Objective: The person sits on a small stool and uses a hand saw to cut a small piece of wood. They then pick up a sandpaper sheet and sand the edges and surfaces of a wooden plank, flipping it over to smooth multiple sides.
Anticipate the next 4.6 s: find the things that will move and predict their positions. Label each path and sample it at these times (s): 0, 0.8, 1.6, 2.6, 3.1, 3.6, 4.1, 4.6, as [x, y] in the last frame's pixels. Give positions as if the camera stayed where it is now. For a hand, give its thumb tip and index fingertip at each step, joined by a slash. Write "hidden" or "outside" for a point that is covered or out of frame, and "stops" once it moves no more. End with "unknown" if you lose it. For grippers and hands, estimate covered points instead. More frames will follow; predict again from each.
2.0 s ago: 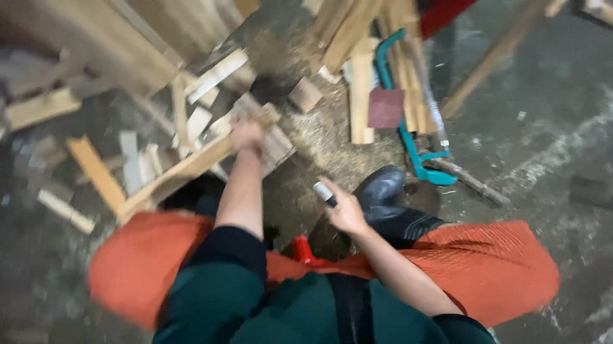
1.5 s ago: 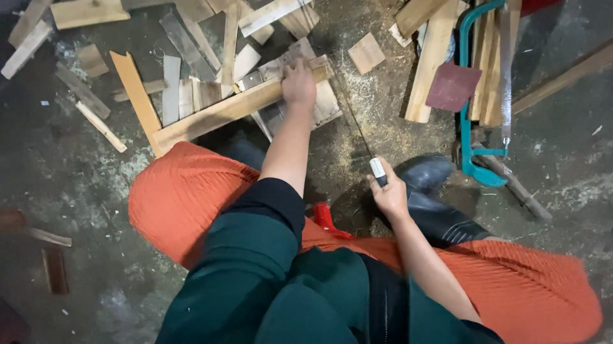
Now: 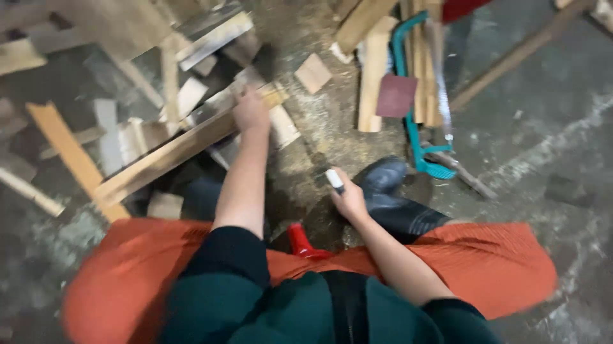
hand saw with white and black handle: [312, 153] [309, 143] [324, 159] [321, 158] [304, 130] [304, 131] [311, 138] [317, 145]
left hand: [256, 99]/[254, 96] [259, 98]/[256, 94] [263, 97]/[259, 84] [268, 87]/[260, 81] [268, 100]/[265, 98] [269, 101]/[265, 98] [267, 95]/[261, 91] [270, 91]/[262, 87]
right hand: [329, 191]/[333, 168] [325, 180]/[326, 164] [353, 218]/[349, 195] [342, 222]/[347, 202] [322, 178]/[325, 162] [322, 184]/[329, 170] [335, 202]/[338, 183] [344, 217]/[346, 197]

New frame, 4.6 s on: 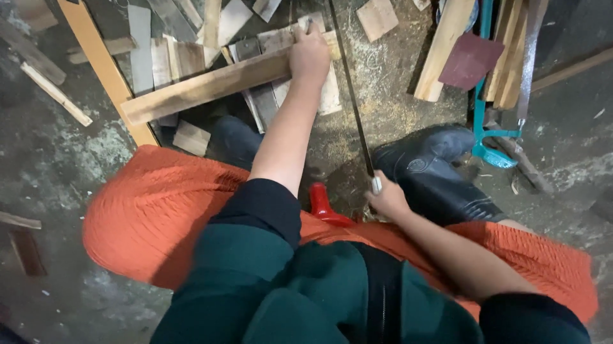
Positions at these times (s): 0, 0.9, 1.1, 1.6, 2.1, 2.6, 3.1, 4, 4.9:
hand saw with white and black handle: [356, 113] [347, 81] [354, 109] [352, 88] [346, 79] [351, 93] [356, 111] [350, 86] [354, 91]
right hand: [369, 195]/[375, 175] [352, 134]/[358, 115] [367, 191]/[375, 168] [358, 151]/[362, 144] [351, 129]/[356, 120] [352, 154]/[359, 150] [371, 190]/[368, 176] [352, 142]/[358, 131] [362, 150]/[372, 129]

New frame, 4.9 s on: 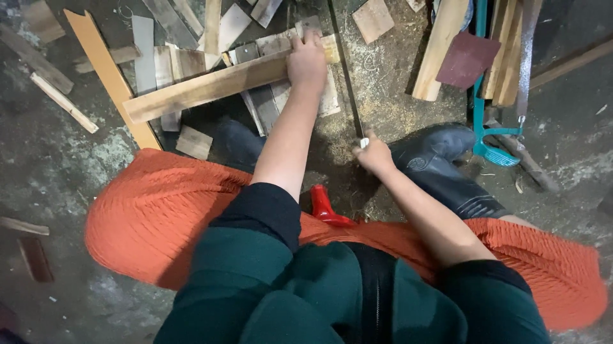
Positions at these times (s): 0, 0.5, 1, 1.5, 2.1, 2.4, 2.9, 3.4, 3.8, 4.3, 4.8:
hand saw with white and black handle: [351, 94] [339, 105] [345, 111] [347, 121] [356, 111] [347, 81] [366, 103] [354, 103] [357, 107] [346, 82] [346, 84]
long wooden plank: [231, 79] [219, 83] [220, 84] [218, 84] [235, 79] [238, 79] [239, 79] [233, 79] stops
left hand: [313, 52]/[311, 37] [311, 57]/[306, 43] [309, 57]/[306, 45] [302, 47]/[302, 48] [309, 53]/[306, 41] [311, 52]/[310, 38] [314, 45]/[308, 30] [314, 35]/[307, 26] [314, 38]/[304, 27] [308, 47]/[303, 40] [315, 47]/[305, 36]
right hand: [360, 152]/[370, 131] [343, 151]/[355, 141] [351, 173]/[358, 164] [365, 196]/[368, 188] [373, 192]/[376, 179] [351, 134]/[362, 117] [377, 181]/[387, 163] [372, 184]/[378, 169] [374, 187]/[381, 169] [355, 135]/[362, 119] [353, 139]/[362, 118]

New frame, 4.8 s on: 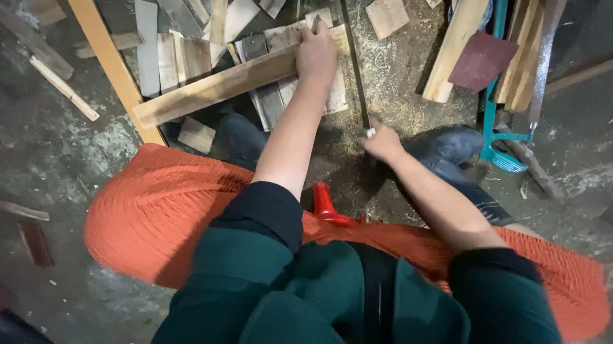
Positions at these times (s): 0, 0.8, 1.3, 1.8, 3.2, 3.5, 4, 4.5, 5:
hand saw with white and black handle: [359, 84] [365, 96] [362, 85] [365, 99] [360, 83] [371, 118] [369, 107] [360, 85] [362, 91]
right hand: [364, 142]/[373, 119] [371, 158]/[375, 142] [365, 140]/[368, 123] [373, 162]/[375, 154] [364, 134]/[370, 119] [386, 202]/[396, 180] [377, 178]/[376, 163] [364, 137]/[367, 126] [370, 148]/[380, 124]

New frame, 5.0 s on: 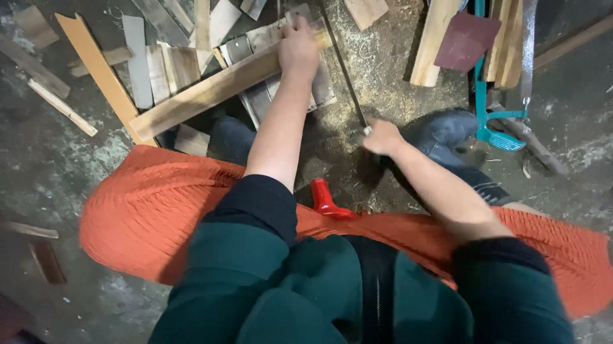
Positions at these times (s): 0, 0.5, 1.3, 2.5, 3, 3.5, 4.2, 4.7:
hand saw with white and black handle: [349, 84] [351, 88] [351, 107] [359, 106] [358, 103] [358, 113] [359, 102] [362, 110]
long wooden plank: [230, 83] [212, 52] [223, 67] stops
left hand: [304, 45]/[300, 35] [311, 46]/[307, 26] [305, 39]/[299, 21] [304, 32]/[300, 21] [303, 42]/[298, 23] [307, 35]/[301, 27] [305, 35]/[301, 21] [318, 30]/[305, 19]
right hand: [361, 140]/[369, 115] [362, 150]/[362, 143] [359, 174]/[363, 164] [371, 180]/[372, 167] [369, 171]/[372, 157] [371, 186]/[374, 177] [374, 165]/[375, 156] [382, 188]/[390, 166]

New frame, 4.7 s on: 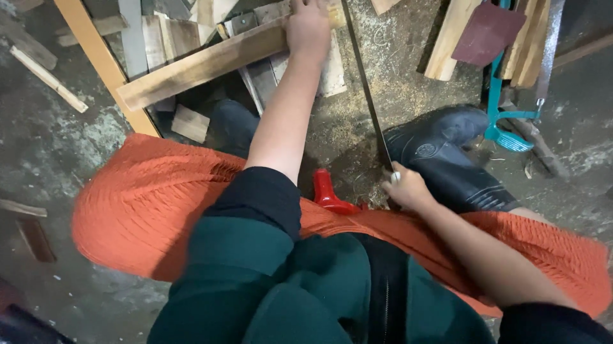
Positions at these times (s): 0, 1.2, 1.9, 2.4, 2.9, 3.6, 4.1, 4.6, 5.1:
hand saw with white and black handle: [371, 105] [368, 104] [360, 81] [363, 92] [366, 99] [361, 78] [366, 94] [366, 64] [386, 51]
long wooden plank: [232, 55] [229, 56] [228, 54] [225, 52] [229, 54] [226, 57] [227, 53] [231, 55] [322, 165]
left hand: [330, 18]/[317, 6] [319, 17]/[313, 10] [318, 20]/[313, 7] [318, 12]/[308, 3] [315, 14]/[311, 3] [317, 11]/outside [316, 12]/[311, 2] [314, 19]/outside outside/[362, 0]
right hand: [387, 186]/[396, 164] [383, 180]/[391, 159] [372, 144]/[372, 142] [381, 172]/[388, 151] [382, 180]/[390, 160] [371, 152]/[376, 139] [379, 176]/[384, 158] [373, 125]/[379, 111] [361, 114]/[386, 99]

